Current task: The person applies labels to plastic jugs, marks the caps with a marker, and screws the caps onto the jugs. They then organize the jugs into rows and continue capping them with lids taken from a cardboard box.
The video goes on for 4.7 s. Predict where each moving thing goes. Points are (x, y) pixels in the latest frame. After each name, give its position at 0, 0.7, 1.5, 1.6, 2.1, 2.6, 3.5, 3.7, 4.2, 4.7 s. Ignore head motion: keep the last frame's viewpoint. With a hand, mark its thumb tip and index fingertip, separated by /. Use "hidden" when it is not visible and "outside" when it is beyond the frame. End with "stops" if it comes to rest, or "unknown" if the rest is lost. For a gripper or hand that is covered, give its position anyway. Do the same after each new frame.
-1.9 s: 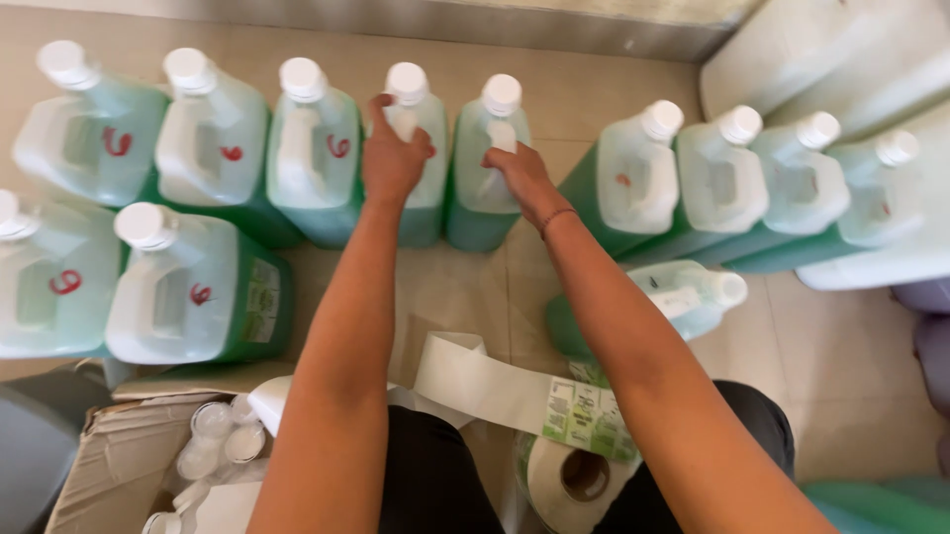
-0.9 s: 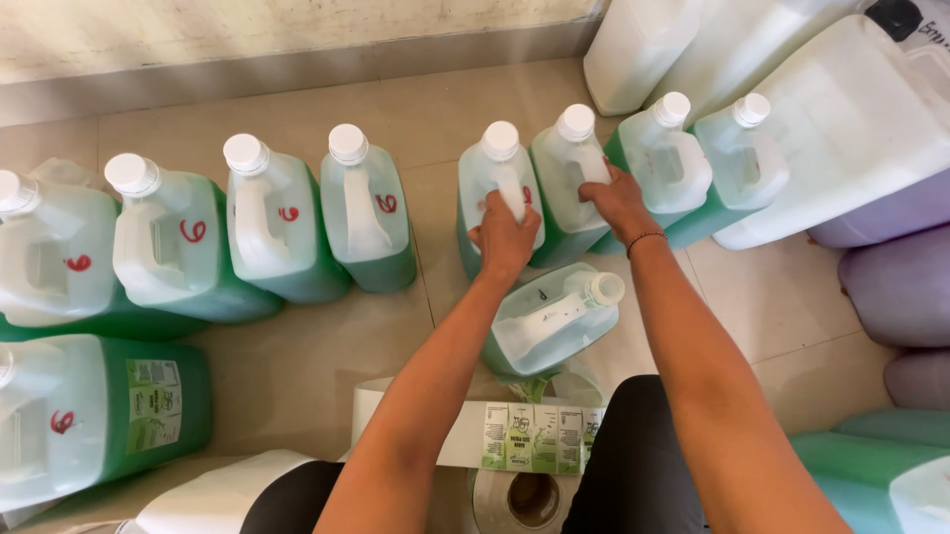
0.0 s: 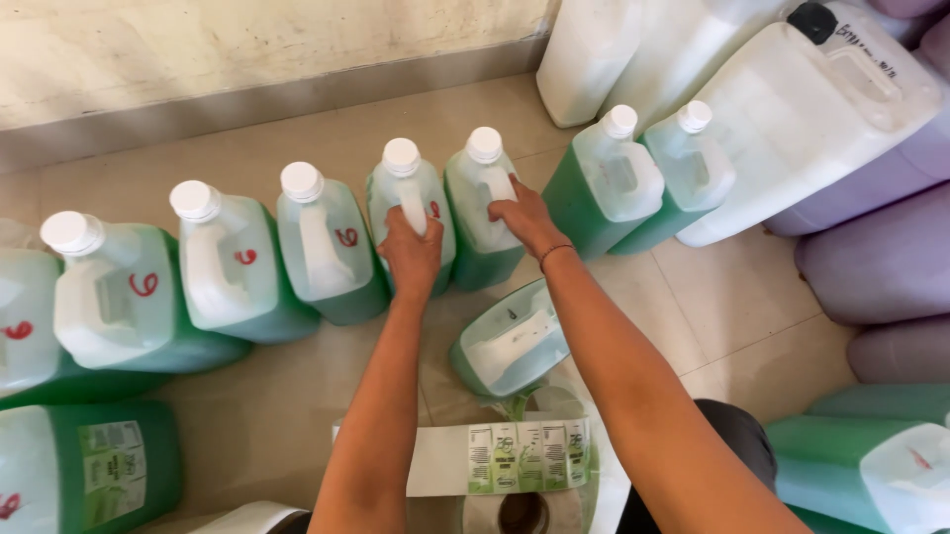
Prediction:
jug of green liquid: (410, 223) (382, 231) stops
jug of green liquid: (485, 212) (467, 202) stops
jug of green liquid: (606, 185) (606, 185) (606, 186) (599, 189) (590, 191) (584, 181) (556, 216) stops
jug of green liquid: (678, 178) (678, 178) (666, 171) (657, 173) (653, 173) (661, 183) (644, 162) (643, 159) (659, 177) (625, 221)
left hand: (433, 219)/(410, 212) (545, 196)/(527, 159) (626, 179)/(602, 166) (619, 184)/(593, 170) (610, 188)/(585, 175) (600, 179)/(571, 145) (674, 177)/(642, 174) (676, 177)/(644, 162) (558, 270)/(553, 243) (344, 486)/(324, 444)
right hand: (494, 214)/(506, 175) (612, 143)/(615, 137) (672, 183)/(685, 161) (663, 187)/(678, 158) (658, 192)/(674, 159) (675, 184)/(693, 170) (635, 205)/(662, 161) (643, 193)/(660, 156) (644, 191)/(687, 170) (442, 331)/(434, 308)

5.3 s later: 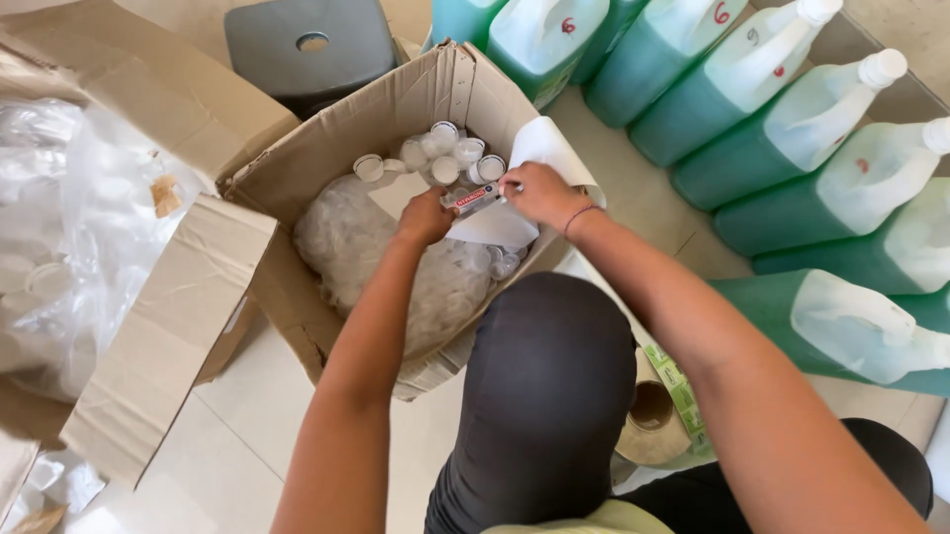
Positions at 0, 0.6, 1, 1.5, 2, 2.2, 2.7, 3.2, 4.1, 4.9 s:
jug of green liquid with black mark: (831, 326) (831, 326) (831, 326) (831, 326) (793, 300) (782, 305) (791, 308) (788, 306) (784, 305) (779, 305)
white screw cap: hidden hidden (483, 182) (827, 167) (898, 306) (856, 284) (894, 302) (884, 299) (873, 296) hidden
left hand: (454, 211)/(443, 192) (461, 200)/(462, 192) (469, 186)/(477, 186) (783, 183)/(779, 169) (796, 278)/(821, 268) (794, 284)/(809, 274) (799, 293)/(813, 278) (799, 291)/(815, 278) (790, 292)/(820, 277) (793, 294)/(820, 272)
right hand: (504, 190)/(500, 187) (485, 224)/(483, 218) (489, 196)/(492, 167) (792, 184)/(826, 148) (877, 319)/(888, 285) (857, 318)/(855, 285) (864, 300)/(894, 282) (867, 293)/(880, 289) (856, 293)/(889, 297) (862, 276)/(884, 299)

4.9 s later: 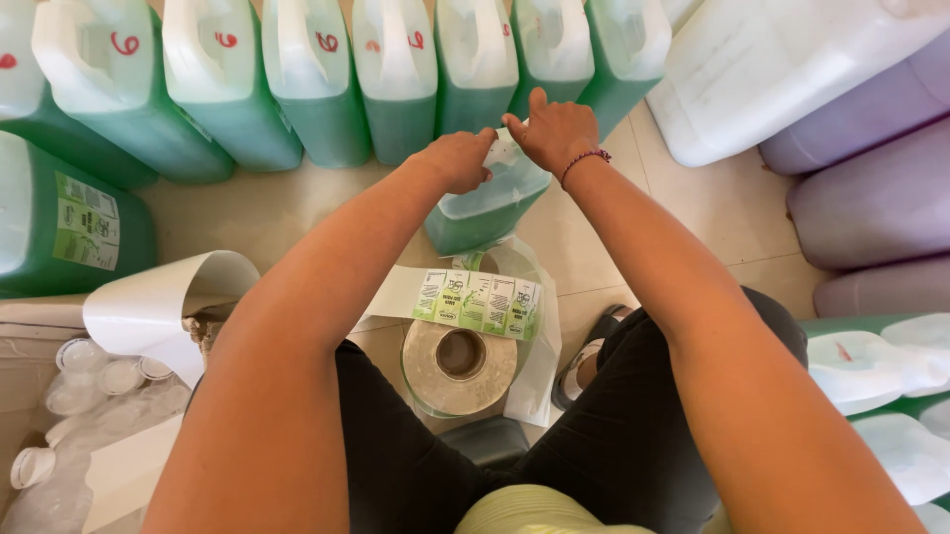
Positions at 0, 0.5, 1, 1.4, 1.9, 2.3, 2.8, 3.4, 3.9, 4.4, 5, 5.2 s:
left hand: (486, 180)/(489, 141) (485, 185)/(486, 154) (478, 180)/(488, 154) (485, 183)/(489, 152) (476, 183)/(485, 156) (479, 188)/(487, 159) (481, 188)/(488, 158) (480, 191)/(486, 163) stops
right hand: (510, 120)/(545, 118) (520, 130)/(546, 124) (520, 131)/(541, 126) (521, 127)/(549, 120) (515, 122)/(541, 125) (522, 148)/(538, 129) (518, 126)/(548, 122) (520, 125)/(538, 126) (515, 114)/(538, 118) (516, 129)/(534, 119) (519, 114)/(536, 116) (519, 114)/(534, 116)

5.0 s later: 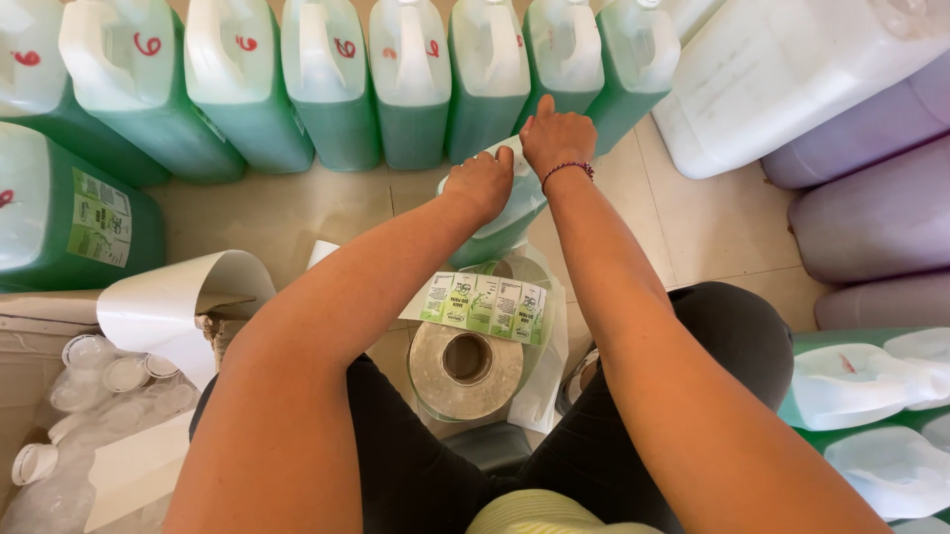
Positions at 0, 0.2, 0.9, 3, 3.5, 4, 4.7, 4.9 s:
white screw cap: hidden hidden (526, 133) (539, 170) stops
green and white product label: hidden hidden hidden (392, 174) (432, 253) (437, 271) hidden hidden
long label backing strip: (416, 298) (416, 298) (416, 298) (314, 259) (368, 214) (375, 224) (254, 228) (244, 273)
left hand: (495, 182)/(495, 165) (495, 182)/(495, 168) (471, 201)/(474, 152) unknown
right hand: (534, 119)/(550, 122) (533, 119)/(548, 122) (510, 133)/(543, 113) (376, 117)/(391, 114) (419, 222)/(416, 201) (423, 235)/(427, 230) unknown

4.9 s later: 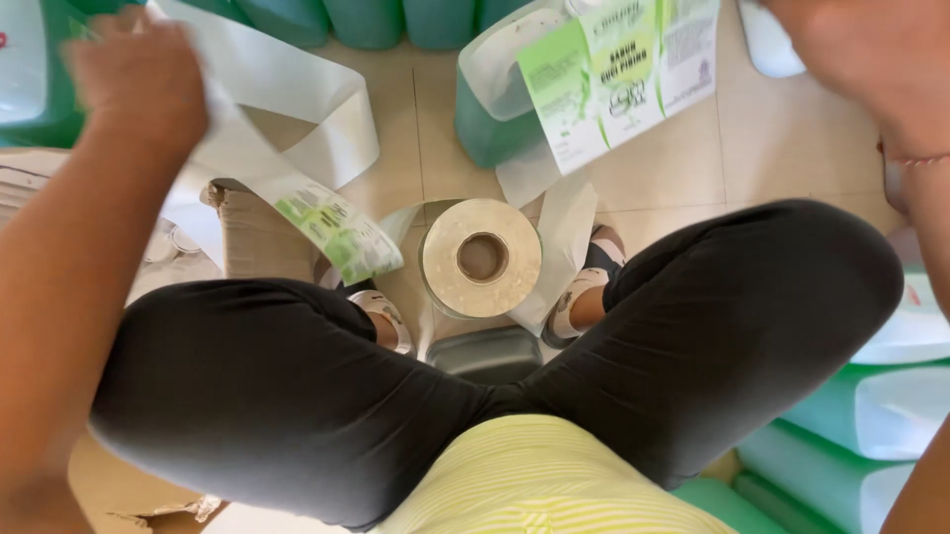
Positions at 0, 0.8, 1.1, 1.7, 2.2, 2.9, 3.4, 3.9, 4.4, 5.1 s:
green and white product label: hidden (572, 176) (565, 166) (559, 157) (559, 155) (561, 152) (564, 151) (579, 148) hidden hidden
long label backing strip: (260, 148) (326, 175) stops
left hand: (212, 111)/(186, 62) (540, 185)/(530, 187) (535, 175)/(523, 177) (529, 167)/(518, 170) (530, 160)/(517, 170) (527, 164)/(513, 172) (538, 190)/(540, 171) (561, 185)/(567, 146) (577, 172)/(578, 138) (544, 192)/(551, 166)

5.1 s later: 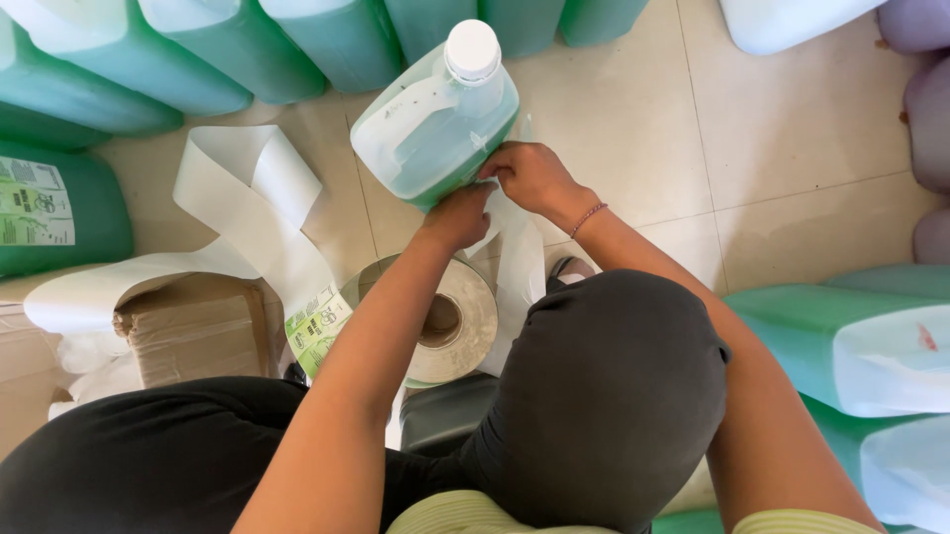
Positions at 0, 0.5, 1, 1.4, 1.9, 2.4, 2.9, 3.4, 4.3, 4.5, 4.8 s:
red marker: hidden hidden hidden hidden hidden hidden hidden (197, 309) (207, 336) (209, 343) (31, 349)
long label backing strip: (260, 230) (260, 230) (260, 230) (204, 267) (233, 241) (217, 259) (215, 264) (172, 268) (89, 292) stops
left hand: (485, 215)/(493, 184) (392, 199)/(400, 188) outside (109, 384)/(95, 376) (239, 345)/(220, 331) (193, 387)/(184, 380) (246, 381)/(206, 363) (251, 317)/(243, 305) (271, 274)/(262, 262) (192, 327)/(204, 306) outside/(63, 334)
right hand: (507, 171)/(486, 175) (488, 177)/(469, 181) (264, 170)/(240, 161) (109, 349)/(89, 357) (158, 358)/(153, 357) (165, 358)/(166, 352) (173, 360)/(175, 354) (172, 367)/(155, 353) (158, 374)/(127, 366) (152, 361)/(105, 357) (93, 342)/(25, 324)

